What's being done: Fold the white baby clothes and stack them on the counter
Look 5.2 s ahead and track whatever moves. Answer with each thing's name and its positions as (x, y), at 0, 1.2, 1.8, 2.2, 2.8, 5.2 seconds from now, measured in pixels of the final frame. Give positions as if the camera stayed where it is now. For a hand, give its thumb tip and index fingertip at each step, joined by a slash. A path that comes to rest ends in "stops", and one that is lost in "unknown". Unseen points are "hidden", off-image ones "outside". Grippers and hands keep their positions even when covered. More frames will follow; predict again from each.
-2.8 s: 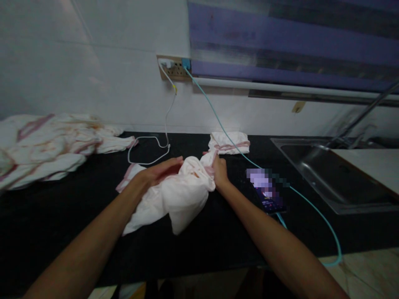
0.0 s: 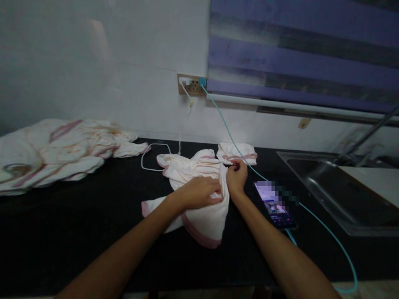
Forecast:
white baby garment with pink trim: (195, 193) (197, 212) (203, 217) (186, 222) (178, 225) (187, 226)
left hand: (221, 198)/(219, 194) (183, 166)/(181, 162) (203, 186)/(199, 174) (175, 209)/(184, 190) (162, 179)/(151, 176) (154, 185)/(143, 189)
right hand: (234, 168)/(232, 163) (210, 184)/(210, 170) (208, 181)/(206, 178) (207, 180)/(208, 171) (209, 184)/(220, 175) (221, 197)/(223, 184)

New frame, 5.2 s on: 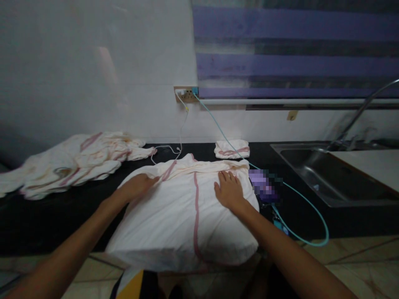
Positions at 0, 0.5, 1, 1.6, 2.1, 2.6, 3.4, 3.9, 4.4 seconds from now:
left hand: (161, 179)/(153, 183) (179, 215)/(173, 198) (167, 211)/(166, 203) (172, 175)/(165, 170) unknown
right hand: (217, 184)/(219, 174) (216, 174)/(221, 168) (216, 174)/(220, 167) (221, 173)/(224, 161) (228, 173)/(228, 164) (230, 168)/(226, 156) (235, 159)/(230, 166) (256, 158)/(253, 151) (263, 150)/(260, 148)

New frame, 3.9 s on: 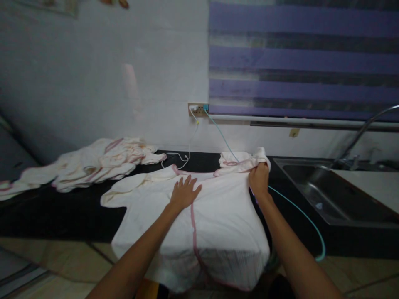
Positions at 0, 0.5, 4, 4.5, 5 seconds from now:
left hand: (200, 187)/(195, 179) (219, 173)/(213, 175) (239, 189)/(233, 179) stops
right hand: (257, 170)/(254, 164) (263, 163)/(261, 161) unknown

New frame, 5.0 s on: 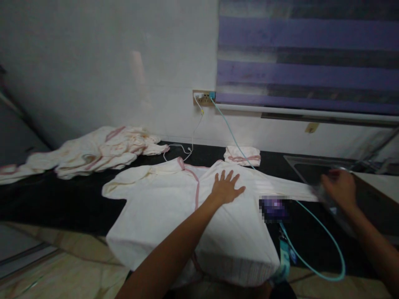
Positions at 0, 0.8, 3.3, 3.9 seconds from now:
white baby garment with pink trim: (195, 212) (192, 211) (199, 218) (198, 219)
left hand: (246, 188)/(239, 175) (207, 173)/(202, 169) unknown
right hand: (315, 172)/(321, 170) (219, 174)/(218, 173) (214, 172)/(214, 167) (211, 177)/(209, 171)

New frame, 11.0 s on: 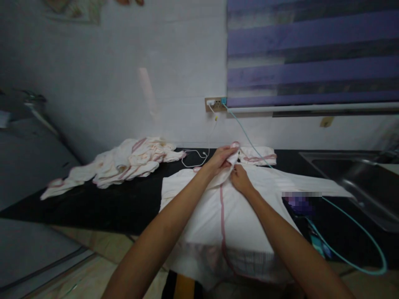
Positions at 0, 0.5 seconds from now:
right hand: (229, 168)/(227, 165) (239, 159)/(237, 160)

